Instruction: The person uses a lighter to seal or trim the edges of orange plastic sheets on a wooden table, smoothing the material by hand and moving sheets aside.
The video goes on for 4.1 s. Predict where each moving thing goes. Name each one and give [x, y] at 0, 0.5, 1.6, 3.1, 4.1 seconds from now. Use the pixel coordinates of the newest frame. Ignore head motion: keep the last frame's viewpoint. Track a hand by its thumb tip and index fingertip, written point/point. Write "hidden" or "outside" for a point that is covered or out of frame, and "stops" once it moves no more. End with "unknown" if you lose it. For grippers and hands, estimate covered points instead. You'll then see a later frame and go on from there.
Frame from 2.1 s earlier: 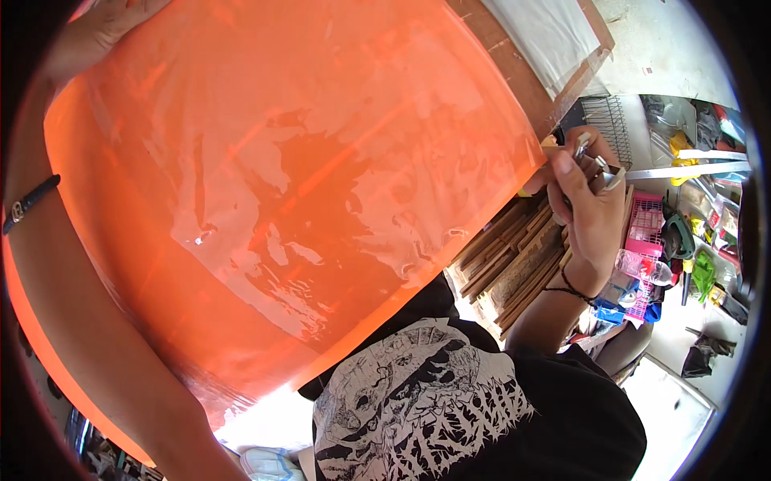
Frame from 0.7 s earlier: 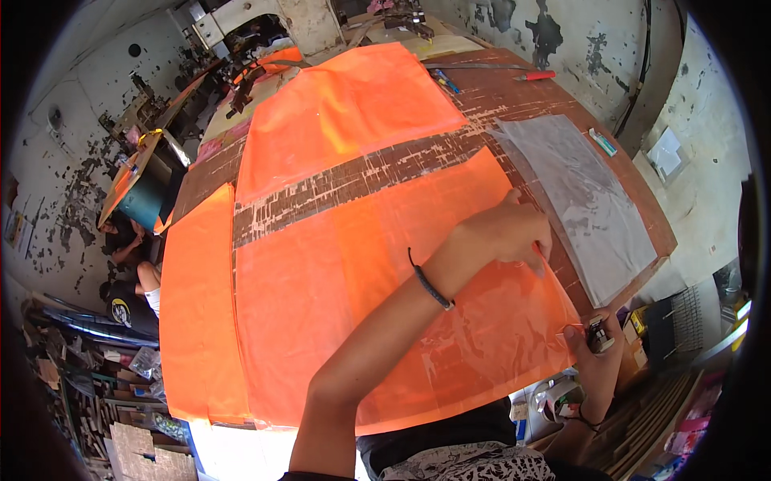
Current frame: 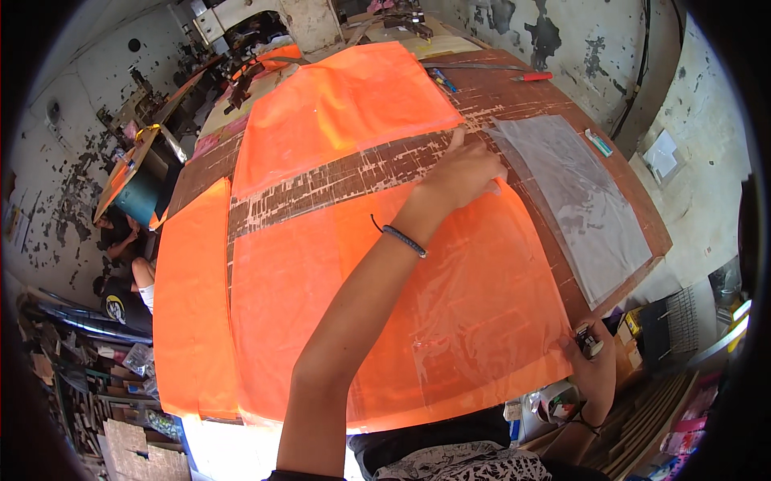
orange sheet with clear plastic overlay: [385, 301] [385, 298] [391, 305] [386, 293] [337, 307]
small metal stapler: [588, 343] [587, 339] [547, 231] [538, 196] [482, 188]
left hand: [494, 191]/[497, 182] [423, 480]/[438, 460] [434, 409]/[455, 404] [234, 336]/[244, 328] [206, 318]/[206, 312]
right hand: [561, 337]/[576, 336] [559, 334]/[574, 332] [531, 244]/[540, 237] [521, 201]/[528, 195] [465, 194]/[473, 187]

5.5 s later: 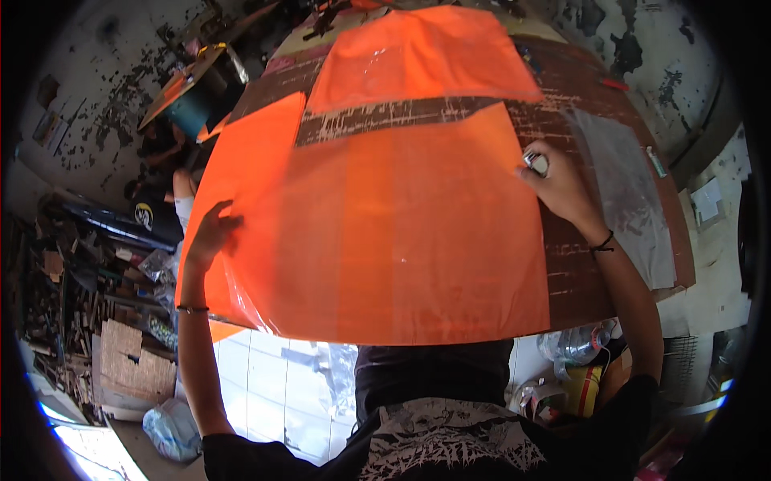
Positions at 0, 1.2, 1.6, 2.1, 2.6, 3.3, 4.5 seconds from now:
orange sheet with clear plastic overlay: [379, 228] [396, 230] [399, 231] [404, 236] [406, 239] [407, 238] [414, 240]
small metal stapler: [536, 162] [540, 165] [545, 175] [549, 174] stops
left hand: [239, 212]/[233, 195] [453, 190]/[468, 156] [496, 137]/[498, 114] [519, 164]/[532, 154] [513, 153]/[512, 144] [496, 116]/[493, 109] [494, 100]/[494, 99]
right hand: [522, 165]/[530, 159] [526, 169]/[535, 164] [531, 178]/[540, 175] stops

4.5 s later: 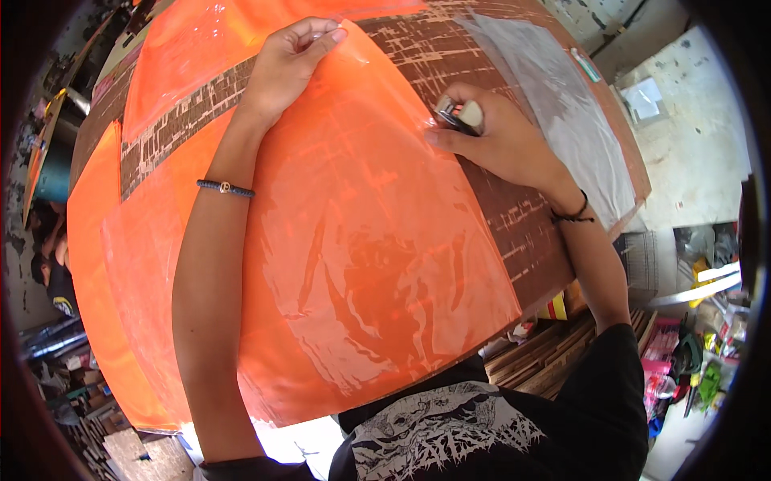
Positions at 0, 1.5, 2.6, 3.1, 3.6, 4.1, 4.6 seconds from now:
orange sheet with clear plastic overlay: [301, 240] [291, 245] [312, 277] [312, 277] [312, 277] [308, 289] [306, 292]
small metal stapler: [459, 117] [559, 293] [511, 346] [449, 406] [446, 403] [447, 398] [446, 397]
left hand: [341, 30]/[342, 29] [329, 15]/[339, 21] [238, 454]/[244, 450] [441, 421]/[429, 376] [451, 417]/[437, 373] [456, 414]/[427, 404] [456, 413]/[441, 368]
right hand: [433, 135]/[448, 121] [521, 284]/[536, 280] [532, 322]/[509, 318] [450, 403]/[434, 385] [449, 397]/[428, 376] [447, 391]/[428, 366] [447, 388]/[430, 364]

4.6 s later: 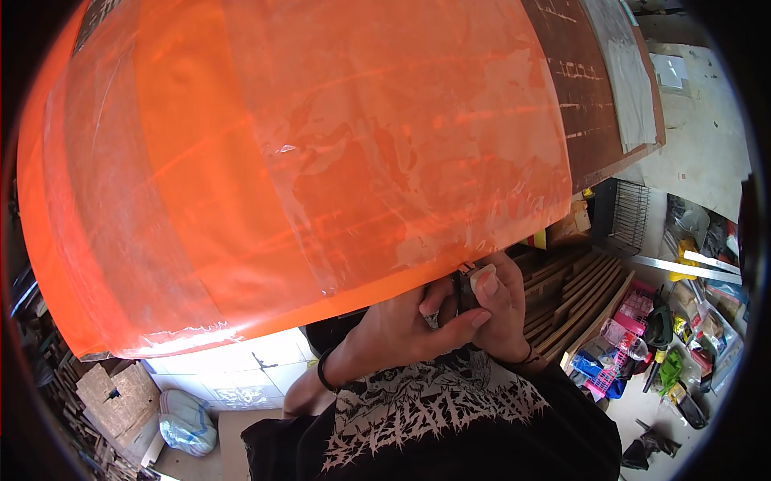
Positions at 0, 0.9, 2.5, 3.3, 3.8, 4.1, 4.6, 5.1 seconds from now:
orange sheet with clear plastic overlay: [283, 135] [282, 145] [260, 157] [240, 108] [310, 33] [313, 18] [336, 30] [350, 31]
small metal stapler: [472, 289] [471, 289] outside outside [695, 133] [668, 179] [615, 208] [634, 214]
left hand: [479, 315]/[464, 247] [483, 310]/[464, 249] [244, 364]/[257, 314] [25, 289]/[43, 223] unknown
right hand: [482, 271]/[452, 238] [471, 270]/[454, 246] outside outside [666, 67]/[685, 81] [659, 135]/[661, 144] [600, 184]/[602, 184] [623, 182]/[624, 185]

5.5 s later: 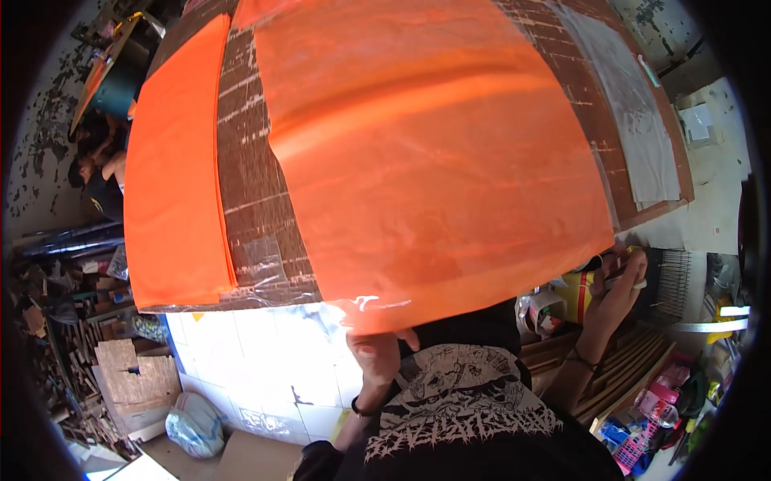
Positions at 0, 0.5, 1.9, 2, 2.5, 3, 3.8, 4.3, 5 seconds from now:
orange sheet with clear plastic overlay: [422, 126] [434, 137] [428, 162] [425, 163] [428, 160] [430, 156] [551, 175] [478, 195] [519, 170]
small metal stapler: [626, 269] [507, 329] [507, 325] [506, 325] [505, 326] [627, 273] [674, 340] [638, 247] [664, 280]
left hand: [361, 343]/[381, 303] [450, 295]/[463, 296] [492, 301]/[504, 299] [492, 301]/[505, 300] [491, 297]/[506, 296] [437, 342]/[445, 336] [498, 327]/[509, 307] [283, 298]/[288, 272] [374, 185]/[364, 159]
right hand: [633, 247]/[623, 250] [524, 316]/[497, 299] [512, 302]/[498, 289] [510, 302]/[497, 288] [510, 297]/[496, 282] [622, 263]/[627, 241] [667, 314]/[675, 316] [640, 230]/[634, 225] [663, 250]/[661, 257]

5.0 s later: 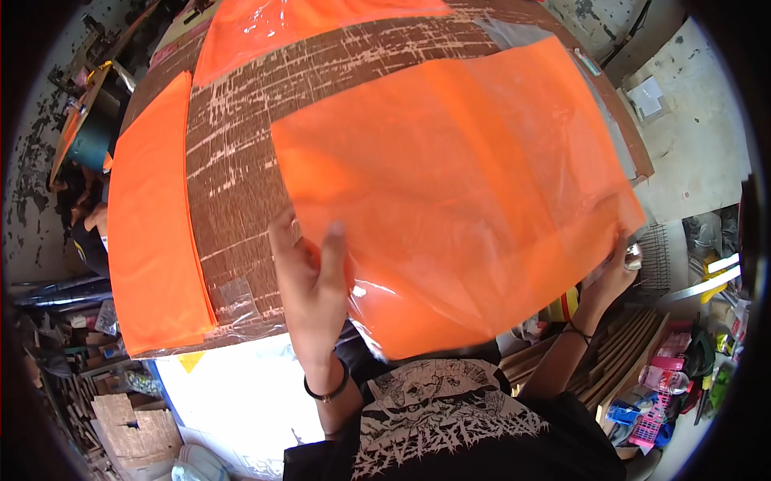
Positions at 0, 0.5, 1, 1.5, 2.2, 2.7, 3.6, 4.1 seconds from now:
orange sheet with clear plastic overlay: [458, 186] [454, 179] [445, 190] [430, 210] [423, 224] stops
small metal stapler: [632, 256] [593, 264] [458, 351] [442, 341] [442, 345] [436, 340] stops
left hand: [318, 222]/[309, 201] [331, 288]/[276, 253] [404, 341]/[396, 319] [413, 315]/[421, 305] [428, 322]/[431, 309] [421, 323]/[428, 312] [428, 326]/[433, 316] [430, 327]/[432, 320]
right hand: [625, 228]/[625, 236] [599, 243]/[587, 249] [471, 334]/[445, 329] [442, 331]/[435, 323] [448, 337]/[437, 327] [438, 319]/[425, 305] [442, 313]/[428, 309] [441, 311]/[427, 306]

